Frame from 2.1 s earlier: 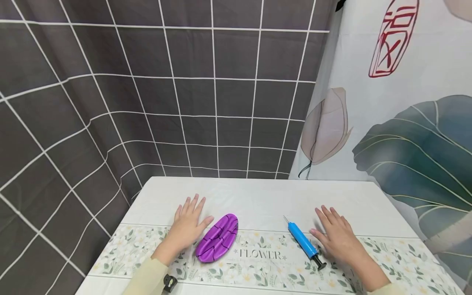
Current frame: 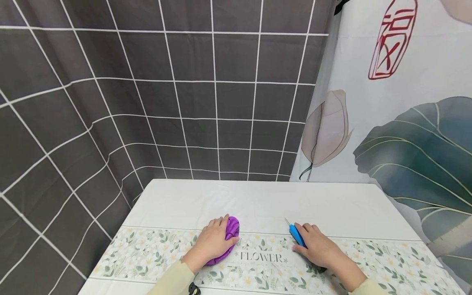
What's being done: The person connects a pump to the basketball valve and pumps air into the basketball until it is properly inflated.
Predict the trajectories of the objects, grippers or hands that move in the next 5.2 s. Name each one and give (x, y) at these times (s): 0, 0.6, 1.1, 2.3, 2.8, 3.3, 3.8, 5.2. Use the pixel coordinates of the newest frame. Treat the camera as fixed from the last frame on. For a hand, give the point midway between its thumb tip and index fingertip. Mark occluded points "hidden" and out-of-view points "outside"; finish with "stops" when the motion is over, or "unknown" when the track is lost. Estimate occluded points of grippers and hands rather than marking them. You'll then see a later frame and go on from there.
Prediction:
purple mini basketball: (223, 241) (222, 242) (221, 243) (222, 237) (224, 234) (224, 235) (225, 235) (215, 234)
blue hand pump: (303, 243) (303, 242) (302, 237) (298, 230) (295, 231) (287, 228) (283, 228) (278, 232)
left hand: (236, 227) (236, 229) (239, 227) (241, 237) (239, 233) (243, 236) stops
right hand: (297, 238) (300, 237) (299, 234) (295, 228) (290, 230) (283, 227) (282, 228) (271, 232)

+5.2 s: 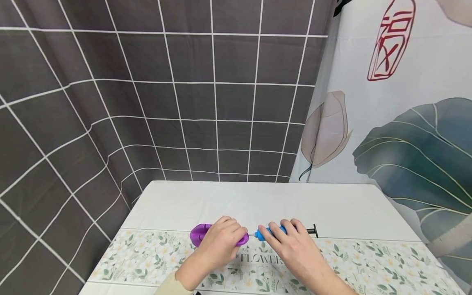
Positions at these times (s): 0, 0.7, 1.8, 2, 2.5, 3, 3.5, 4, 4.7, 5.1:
blue hand pump: (279, 234) (274, 236) (267, 235) (266, 233) (264, 232) (264, 234) (262, 236) (263, 233) (263, 227) (264, 227)
left hand: (246, 238) (247, 242) (242, 243) (240, 242) (241, 242) (241, 241) (255, 238) (269, 235) (270, 233) (269, 230)
right hand: (271, 234) (269, 237) (269, 236) (276, 230) (289, 222) (289, 228) (287, 229) (288, 230) (288, 225) (292, 224)

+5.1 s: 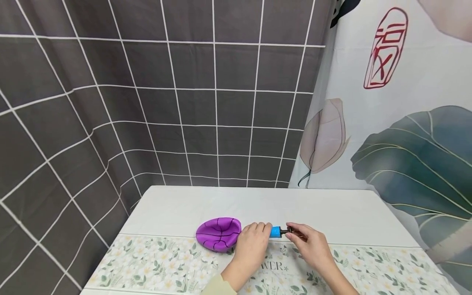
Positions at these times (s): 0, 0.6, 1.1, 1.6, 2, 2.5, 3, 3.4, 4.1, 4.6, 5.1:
right hand: (291, 229) (321, 223) (299, 226) (292, 229) (319, 224) (299, 225) (291, 227) (317, 223) (291, 225) (293, 227) (319, 224)

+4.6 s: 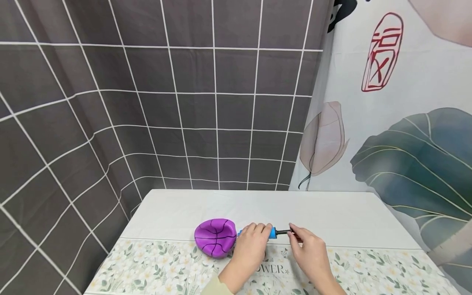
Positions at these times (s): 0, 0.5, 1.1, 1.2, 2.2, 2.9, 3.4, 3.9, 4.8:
right hand: (294, 229) (320, 226) (293, 227) (288, 228) (319, 223) (287, 228) (297, 227) (313, 224) (289, 230)

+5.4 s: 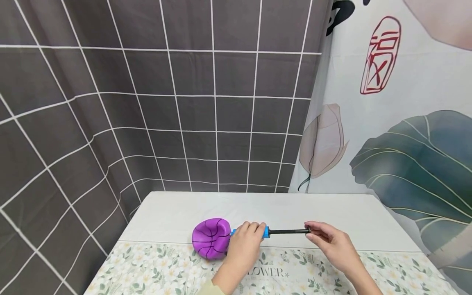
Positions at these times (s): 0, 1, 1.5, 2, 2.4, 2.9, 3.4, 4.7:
right hand: (309, 229) (294, 233) (310, 232) (286, 235) (282, 236) (305, 235) (310, 233) (306, 235)

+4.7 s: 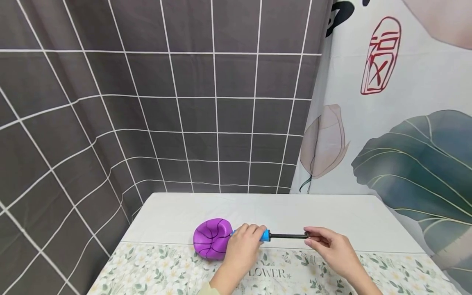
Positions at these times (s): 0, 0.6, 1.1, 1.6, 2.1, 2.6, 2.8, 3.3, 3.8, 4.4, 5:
right hand: (308, 236) (302, 234) (279, 236) (302, 234) (309, 233) (282, 237) (279, 239) (307, 237) (304, 236) (279, 239) (296, 237)

